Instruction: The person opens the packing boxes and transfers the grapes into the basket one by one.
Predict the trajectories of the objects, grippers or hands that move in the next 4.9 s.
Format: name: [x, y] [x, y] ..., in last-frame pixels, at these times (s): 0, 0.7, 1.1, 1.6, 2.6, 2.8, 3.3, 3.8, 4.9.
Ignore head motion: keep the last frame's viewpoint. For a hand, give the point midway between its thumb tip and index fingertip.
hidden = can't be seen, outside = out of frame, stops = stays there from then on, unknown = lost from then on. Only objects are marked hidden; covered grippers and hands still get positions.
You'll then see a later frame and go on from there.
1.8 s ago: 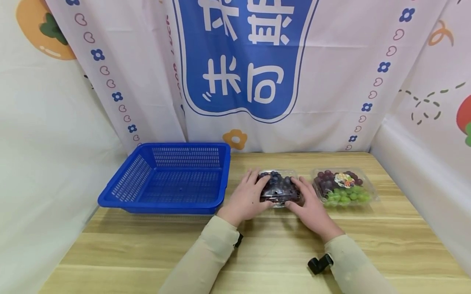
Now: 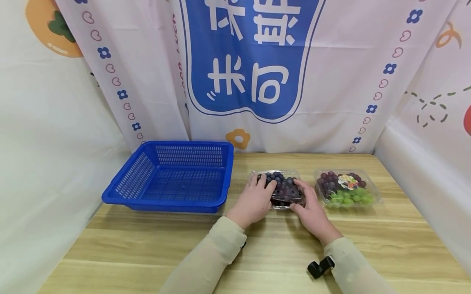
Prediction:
left hand: [267, 190] [266, 189] [266, 190] [264, 190] [264, 190] [265, 188] [262, 174] [258, 166] [280, 190]

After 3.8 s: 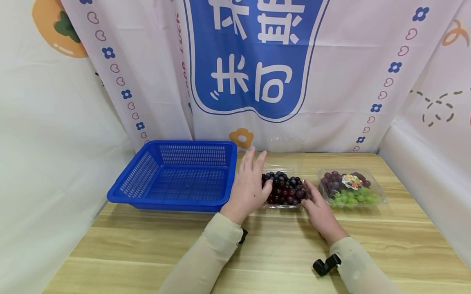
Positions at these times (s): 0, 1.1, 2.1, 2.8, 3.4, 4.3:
left hand: [261, 166] [284, 190] [284, 191] stops

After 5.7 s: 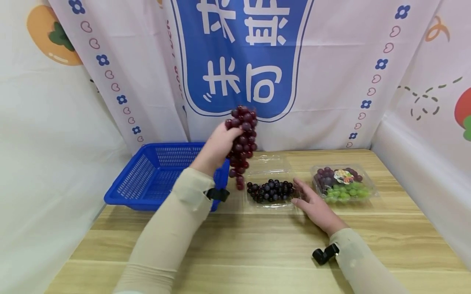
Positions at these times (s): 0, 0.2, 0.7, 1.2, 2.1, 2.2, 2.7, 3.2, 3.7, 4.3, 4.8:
bunch of dark red grapes: [242, 142] [222, 138] [208, 165] [212, 176] stops
left hand: [240, 126] [219, 121] [204, 152] [207, 165] [243, 148] [252, 153] [276, 180] [277, 190] stops

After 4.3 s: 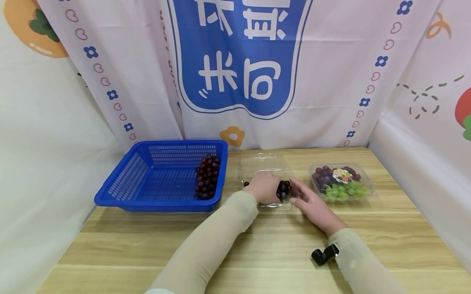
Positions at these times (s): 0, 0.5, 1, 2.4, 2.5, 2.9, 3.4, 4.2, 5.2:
clear plastic clamshell box: [265, 180] [265, 180] [265, 180] [265, 180] [265, 180] [265, 180] [265, 180] [264, 176] [259, 173]
bunch of black grapes: [274, 189] [274, 190] [276, 186] [222, 129] [207, 125] [178, 152] [190, 178] stops
left hand: [274, 191] [273, 191] [274, 187] [214, 109] [199, 107] [176, 136] [183, 158] [213, 148] [323, 181]

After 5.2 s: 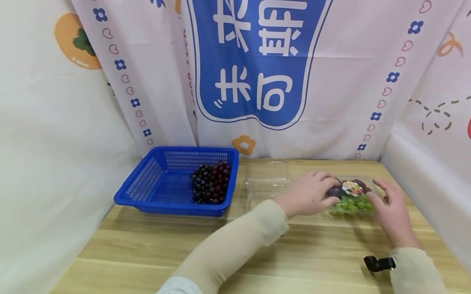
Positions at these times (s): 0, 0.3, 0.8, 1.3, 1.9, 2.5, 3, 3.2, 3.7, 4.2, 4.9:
clear clamshell box with sticker: [351, 196] [350, 196] [350, 195] [346, 195] [348, 194] [347, 194] [347, 194] [346, 193] [346, 192] [341, 187] [338, 188]
left hand: [333, 190] [355, 198] [352, 197] [348, 195] [346, 194] [345, 194] [338, 194] [336, 193] [334, 175] [341, 174] [350, 200]
right hand: [362, 183] [357, 192] [354, 197] [355, 196] [362, 193] [365, 192] [368, 193] [368, 192] [364, 194] stops

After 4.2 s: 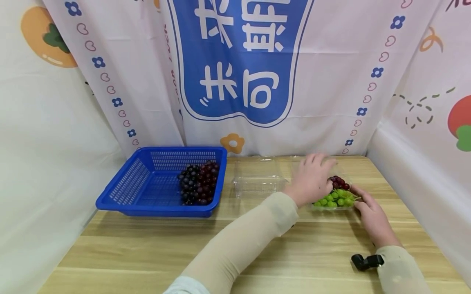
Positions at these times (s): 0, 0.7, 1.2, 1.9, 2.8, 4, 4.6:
bunch of green grapes: [335, 199] [342, 199] [342, 199] [337, 199] [325, 171] [238, 123] [156, 137]
left hand: [328, 171] [337, 195] [335, 195] [331, 196] [314, 163] [237, 116] [155, 134]
right hand: [348, 189] [347, 189] [346, 191] [338, 194] stops

